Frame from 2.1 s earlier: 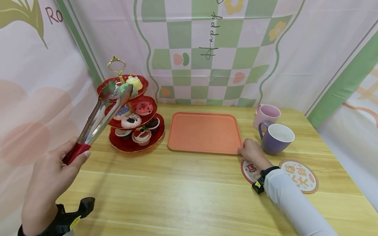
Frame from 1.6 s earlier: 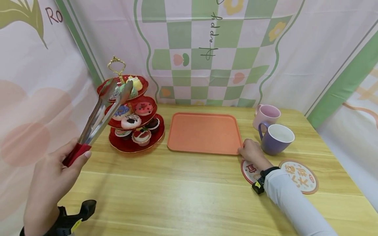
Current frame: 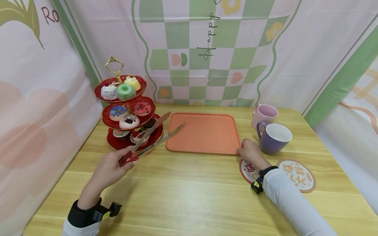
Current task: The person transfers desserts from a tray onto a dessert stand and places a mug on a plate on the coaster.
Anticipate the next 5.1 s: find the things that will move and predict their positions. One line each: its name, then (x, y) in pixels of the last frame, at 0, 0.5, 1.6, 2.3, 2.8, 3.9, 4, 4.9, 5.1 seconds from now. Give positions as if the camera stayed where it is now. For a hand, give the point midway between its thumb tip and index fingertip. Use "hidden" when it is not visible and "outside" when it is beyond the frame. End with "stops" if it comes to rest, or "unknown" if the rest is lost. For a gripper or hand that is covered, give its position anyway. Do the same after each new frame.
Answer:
metal tongs with red handle: (151, 140) (162, 142) (181, 133) (189, 134) stops
left hand: (140, 156) (151, 157) (177, 143) (184, 143) (183, 142) (182, 154) (182, 156) (183, 163) (183, 163)
right hand: (247, 151) (247, 150) (248, 150) (248, 150) (247, 150) (263, 160) (263, 161) (264, 155) (261, 154)

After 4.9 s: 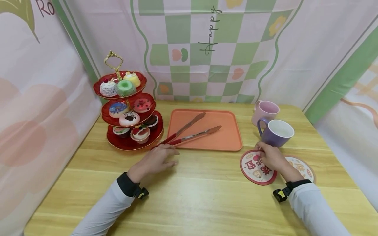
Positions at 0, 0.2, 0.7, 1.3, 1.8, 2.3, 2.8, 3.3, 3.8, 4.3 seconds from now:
red-rimmed round coaster: (258, 168) (258, 168) (252, 164) (216, 163) (204, 165) (202, 165) (175, 166) (143, 170) (125, 169) (118, 170)
left hand: (184, 160) (184, 161) (185, 160) (198, 159) (199, 160) (196, 160) (171, 159) (138, 163) (121, 163) (112, 166)
right hand: (265, 152) (263, 151) (260, 150) (235, 155) (224, 159) (222, 161) (229, 158) (253, 154) (277, 154) (285, 153)

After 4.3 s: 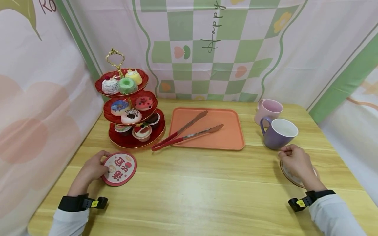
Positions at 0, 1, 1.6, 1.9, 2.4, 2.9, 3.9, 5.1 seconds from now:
purple mug with white inside: (280, 134) (280, 134) (280, 133) (280, 133) (280, 133) (269, 135) (227, 148) (205, 158)
left hand: (113, 164) (117, 161) (141, 161) (152, 166) (155, 167) (159, 167) (180, 164) (193, 158)

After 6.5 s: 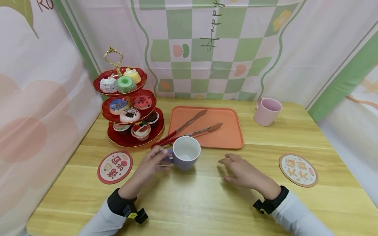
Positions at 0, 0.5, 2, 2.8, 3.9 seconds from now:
purple mug with white inside: (185, 153) (164, 150) (113, 153) (109, 156) (109, 155)
left hand: (173, 153) (151, 152) (98, 160) (97, 161) (132, 153)
right hand: (228, 171) (235, 170) (242, 170) (241, 170) (270, 159)

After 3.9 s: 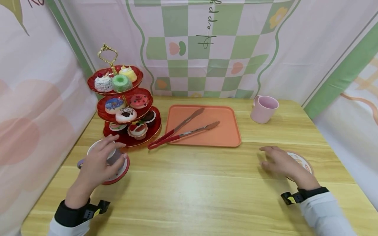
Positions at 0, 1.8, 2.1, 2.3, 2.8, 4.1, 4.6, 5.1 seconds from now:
orange-rimmed round coaster: (298, 164) hidden (296, 166) (294, 163) (271, 152) (214, 148) (210, 149) (196, 147)
left hand: (129, 153) (158, 170) (157, 169) (158, 168) (170, 161) (206, 144) (207, 147) (193, 144)

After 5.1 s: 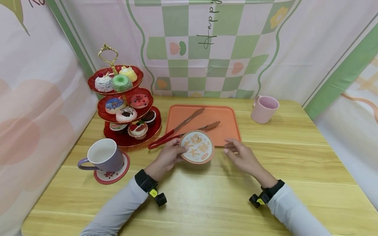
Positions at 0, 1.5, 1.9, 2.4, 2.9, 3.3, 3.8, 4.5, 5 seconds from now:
orange-rimmed round coaster: (196, 147) (152, 166) stops
left hand: (194, 145) (150, 162) (149, 160) (150, 159) (158, 150) (181, 146) (202, 151) (211, 164) (213, 166)
right hand: (231, 146) (246, 147) (248, 149) (248, 149) (257, 135) (263, 128) (270, 118) (283, 108) (275, 108)

